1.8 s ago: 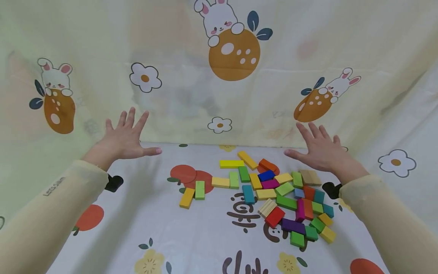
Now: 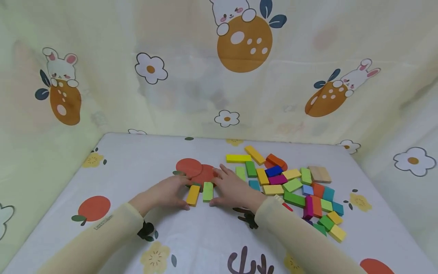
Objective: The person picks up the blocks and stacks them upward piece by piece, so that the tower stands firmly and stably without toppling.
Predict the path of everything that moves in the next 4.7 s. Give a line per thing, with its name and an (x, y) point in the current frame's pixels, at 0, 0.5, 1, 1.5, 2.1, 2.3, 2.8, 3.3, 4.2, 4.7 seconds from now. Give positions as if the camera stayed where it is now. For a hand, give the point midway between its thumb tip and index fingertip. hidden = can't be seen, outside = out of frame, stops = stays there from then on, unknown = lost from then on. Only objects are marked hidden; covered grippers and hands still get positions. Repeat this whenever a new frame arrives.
orange-yellow block: (194, 195) (202, 212) (204, 217) stops
light green block: (208, 191) (215, 213) (215, 218) stops
pale yellow block: (227, 177) (227, 177) (227, 177) (227, 177) (227, 177) (227, 177) (227, 177) (226, 180) (202, 192) (190, 215)
teal block: (254, 185) (254, 185) (254, 185) (254, 185) (254, 185) (254, 185) (254, 185) (255, 189) (241, 203) (227, 218)
left hand: (201, 194) (208, 212) (211, 216) (211, 217) (211, 217) (211, 214) (222, 185) (230, 180) (210, 193) (198, 215)
right hand: (217, 190) (224, 213) (224, 218) (224, 217) (224, 218) (227, 216) (253, 195) (263, 190) (250, 203) (238, 216)

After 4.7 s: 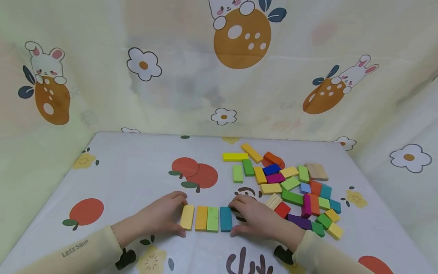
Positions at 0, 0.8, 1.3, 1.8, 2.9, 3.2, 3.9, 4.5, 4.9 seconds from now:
light green block: (238, 174) (238, 174) (238, 174) (238, 174) (238, 174) (237, 175) (215, 198) (201, 199) (199, 200)
right hand: (236, 217) (234, 218) (234, 218) (234, 218) (243, 182) (245, 169) (230, 193) (215, 196) (213, 197)

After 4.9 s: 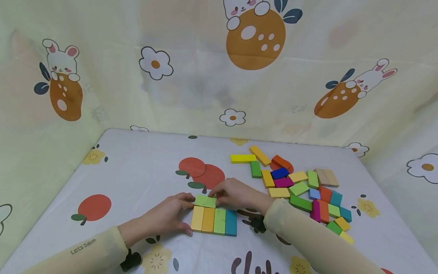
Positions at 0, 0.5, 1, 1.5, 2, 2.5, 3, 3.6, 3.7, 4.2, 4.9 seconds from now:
green block: (256, 169) (256, 169) (256, 169) (256, 169) (255, 169) (241, 186) (239, 193) (227, 204) stops
right hand: (219, 199) (219, 198) (219, 198) (226, 188) (263, 173) (253, 186) (253, 192) (243, 204) (242, 204) (242, 204) (245, 199)

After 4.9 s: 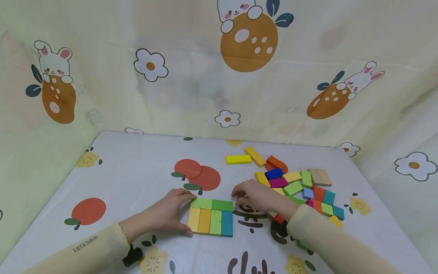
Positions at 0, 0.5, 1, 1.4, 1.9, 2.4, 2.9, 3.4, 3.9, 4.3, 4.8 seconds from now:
pale yellow block: (278, 191) (278, 191) (278, 191) (272, 192) (256, 205) (244, 242) (243, 245) (215, 251) (196, 243) (197, 239) (197, 238)
right hand: (241, 199) (272, 186) (286, 192) (284, 195) (270, 207) (259, 241) (259, 246) (233, 252) (216, 245) (218, 241) (218, 240)

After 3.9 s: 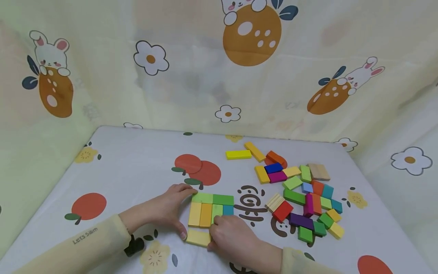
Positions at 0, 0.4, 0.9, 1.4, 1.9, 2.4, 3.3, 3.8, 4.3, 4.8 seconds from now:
red block: (283, 211) (283, 211) (283, 211) (283, 211) (283, 211) (284, 211) (255, 237) (230, 240) (223, 235) (223, 235)
right hand: (218, 239) (219, 235) (220, 234) (249, 201) (280, 185) (289, 205) (266, 235) (245, 240) (240, 238) (241, 239)

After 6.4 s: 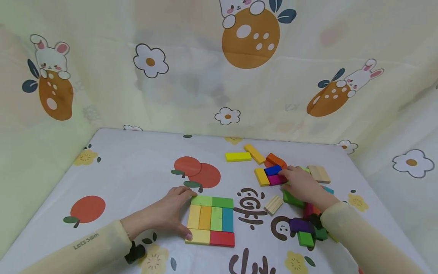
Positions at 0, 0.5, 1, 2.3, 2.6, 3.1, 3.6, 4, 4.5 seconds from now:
magenta block: (276, 180) (275, 180) (268, 188) (215, 209) (202, 215) stops
right hand: (284, 180) (283, 181) (276, 188) (225, 209) (212, 214) (210, 215) (220, 197) (261, 175) (263, 176)

